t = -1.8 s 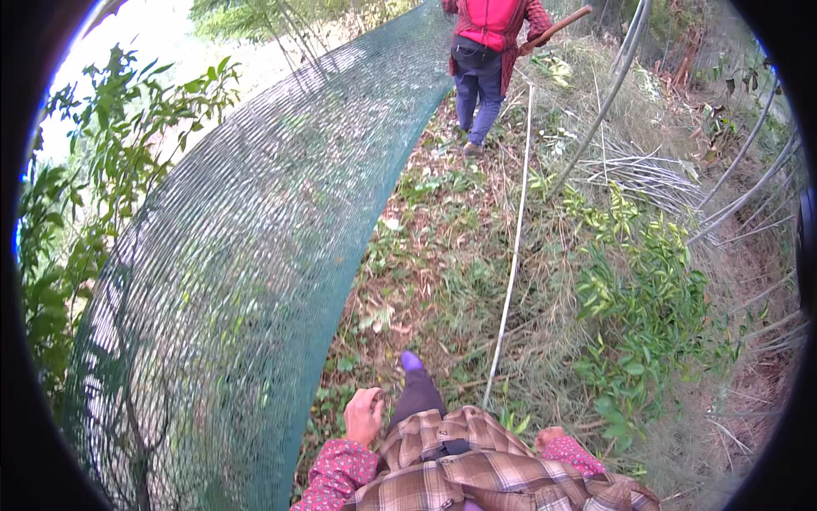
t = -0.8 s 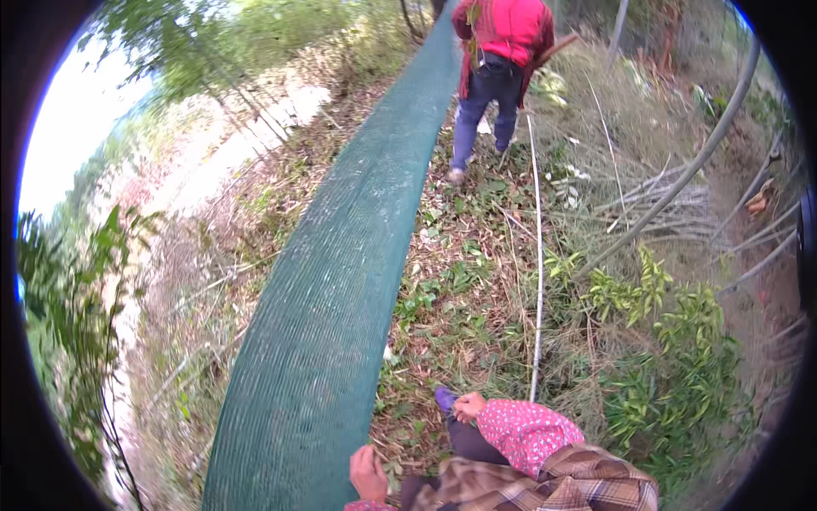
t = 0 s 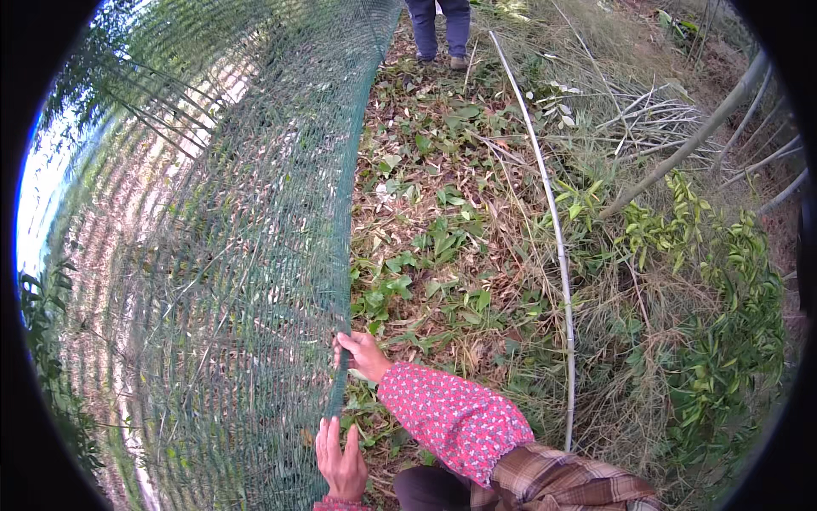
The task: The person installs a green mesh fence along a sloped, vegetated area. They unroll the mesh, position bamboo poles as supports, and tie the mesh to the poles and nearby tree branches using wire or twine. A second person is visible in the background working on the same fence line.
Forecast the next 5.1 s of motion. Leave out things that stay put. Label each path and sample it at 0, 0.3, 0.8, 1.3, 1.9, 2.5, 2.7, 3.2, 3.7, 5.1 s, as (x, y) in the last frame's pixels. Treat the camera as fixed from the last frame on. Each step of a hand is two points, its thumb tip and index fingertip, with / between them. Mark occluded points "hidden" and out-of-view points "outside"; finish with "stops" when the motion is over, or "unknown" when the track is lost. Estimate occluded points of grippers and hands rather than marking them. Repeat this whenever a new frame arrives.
green mesh netting: (236, 268) (258, 308) (237, 448) outside outside outside outside outside outside (228, 333)
left hand: (353, 445)/(350, 430) (372, 415)/(370, 400) (392, 448)/(373, 431) outside outside outside outside outside outside (335, 424)/(327, 409)
right hand: (340, 336)/(335, 343) (372, 343)/(374, 352) (380, 298)/(388, 306) (249, 331)/(255, 337) (263, 390)/(268, 394) (300, 469)/(303, 473) (313, 494)/(317, 497) outside (331, 463)/(337, 465) (390, 438)/(389, 440)

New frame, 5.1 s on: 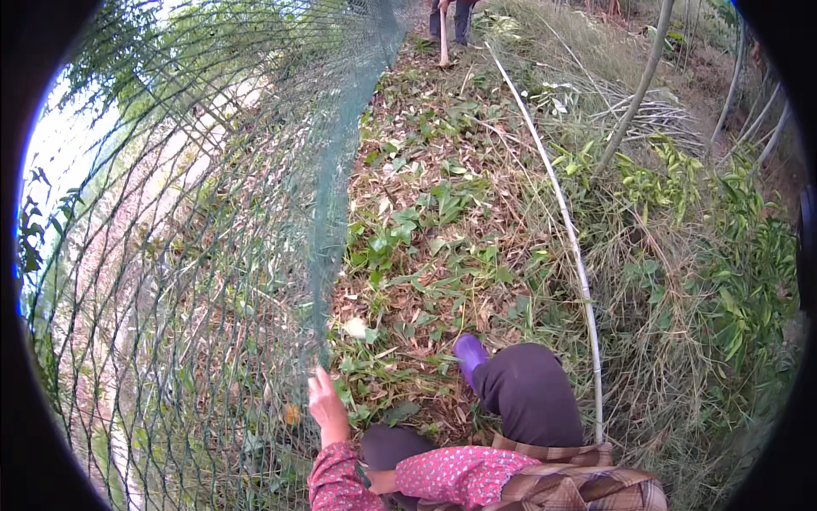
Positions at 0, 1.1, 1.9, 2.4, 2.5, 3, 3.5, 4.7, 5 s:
green mesh netting: (217, 268) (285, 247) (281, 293) (278, 304) (277, 305) (278, 301) (284, 317) (287, 261) (287, 259)
left hand: (327, 392)/(318, 369) (382, 385)/(380, 373) (361, 331)/(357, 311) (371, 351)/(369, 328) (365, 349)/(362, 325) (357, 341)/(357, 318) (369, 344)/(370, 321) (373, 346)/(368, 328) (374, 348)/(370, 330)
right hand: (394, 421)/(393, 424) (378, 333)/(378, 337) (380, 336)/(380, 337) (380, 331)/(380, 332) (375, 328)/(375, 330) (369, 318)/(371, 324) (381, 318)/(383, 325) (367, 331)/(368, 327) (376, 335)/(372, 320)

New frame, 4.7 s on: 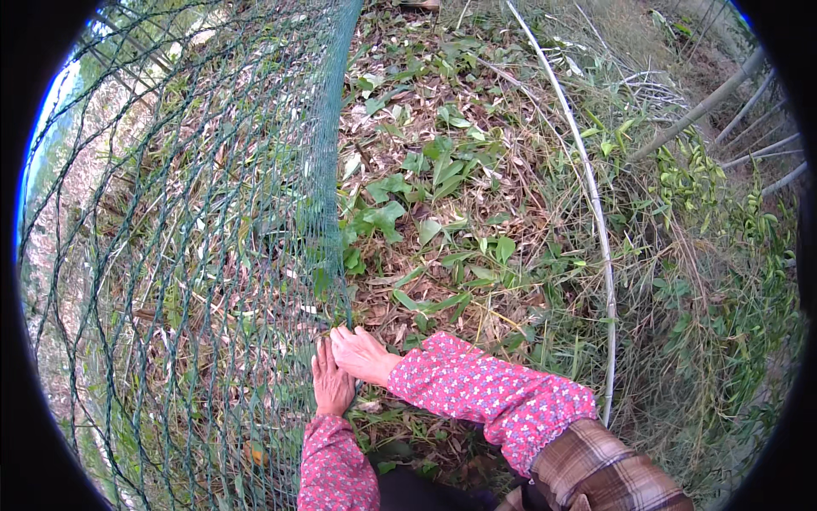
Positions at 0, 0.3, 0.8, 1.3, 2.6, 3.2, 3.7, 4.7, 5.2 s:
green mesh netting: (223, 262) (223, 258) (220, 259) (218, 270) (236, 208) (222, 221) (223, 216) (199, 206) (182, 309)
long pale bamboo pole: (609, 257) (609, 257) (609, 257) (609, 257) (609, 257) (632, 231) (586, 216) hidden hidden
right hand: (343, 360)/(345, 351) (355, 362)/(348, 340) (353, 355)/(345, 332) (354, 357)/(347, 334) (624, 364)/(626, 364) (625, 409)/(627, 409) (608, 311)/(610, 320) (598, 331)/(603, 321) unknown

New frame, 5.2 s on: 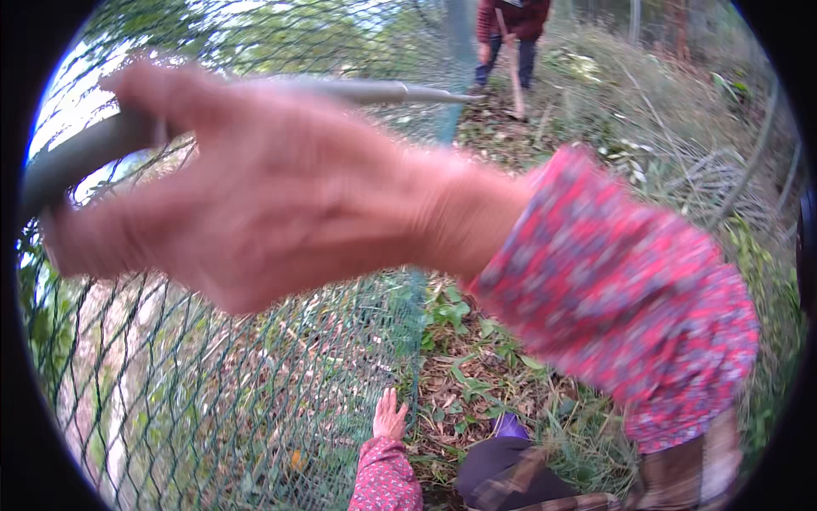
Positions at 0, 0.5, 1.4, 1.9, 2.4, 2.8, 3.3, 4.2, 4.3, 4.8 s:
green mesh netting: (274, 339) (219, 438) (294, 473) (289, 327) (300, 285) (304, 275) (308, 279) (311, 272) (309, 276) (312, 281)
long pale bamboo pole: (287, 88) (306, 408) (401, 357) (411, 316) (418, 303) (420, 305) stops
left hand: (400, 419)/(405, 404) (364, 392)/(365, 376) (392, 392)/(388, 382) (386, 412)/(386, 393) (387, 416)/(387, 398) stops
right hand: (175, 236)/(179, 227) (278, 387)/(257, 391) (370, 415)/(357, 421) (399, 340)/(403, 344) (399, 332)/(401, 340) (404, 327)/(403, 332) (405, 320)/(405, 327) (403, 343)/(400, 353) stops

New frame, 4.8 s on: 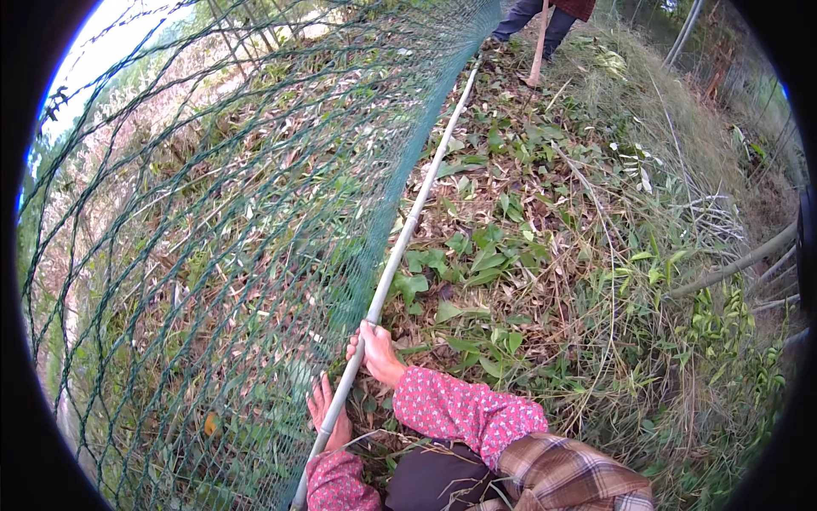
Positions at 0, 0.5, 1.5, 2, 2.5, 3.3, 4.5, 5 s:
green mesh netting: (249, 236) (267, 172) (312, 38) stops
long pale bamboo pole: (387, 277) (417, 246) (430, 257) (423, 253) (446, 241) (455, 225) (463, 207) (427, 246)
left hand: (334, 406)/(334, 381) (368, 445)/(366, 424) outside outside outside outside unknown
right hand: (364, 319)/(359, 331) (395, 290)/(384, 298) (392, 319)/(397, 331) (369, 348)/(371, 356) (396, 317)/(403, 335) (412, 293)/(417, 305) (446, 218)/(452, 227) (430, 207)/(435, 215)

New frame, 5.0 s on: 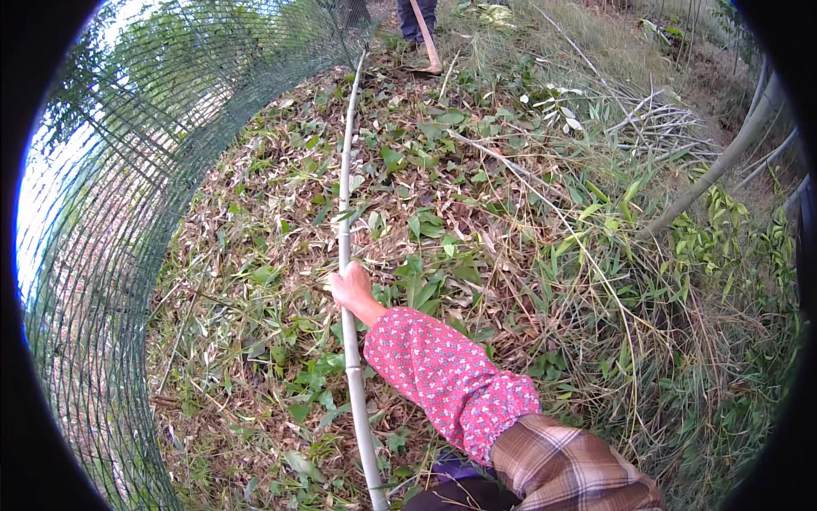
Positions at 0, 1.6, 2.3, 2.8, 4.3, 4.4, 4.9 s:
right hand: (333, 275)/(343, 278) (347, 399)/(360, 368) (346, 397)/(360, 365) (343, 390)/(359, 357) (349, 389)/(361, 357) (350, 390)/(362, 359) (352, 403)/(364, 369)

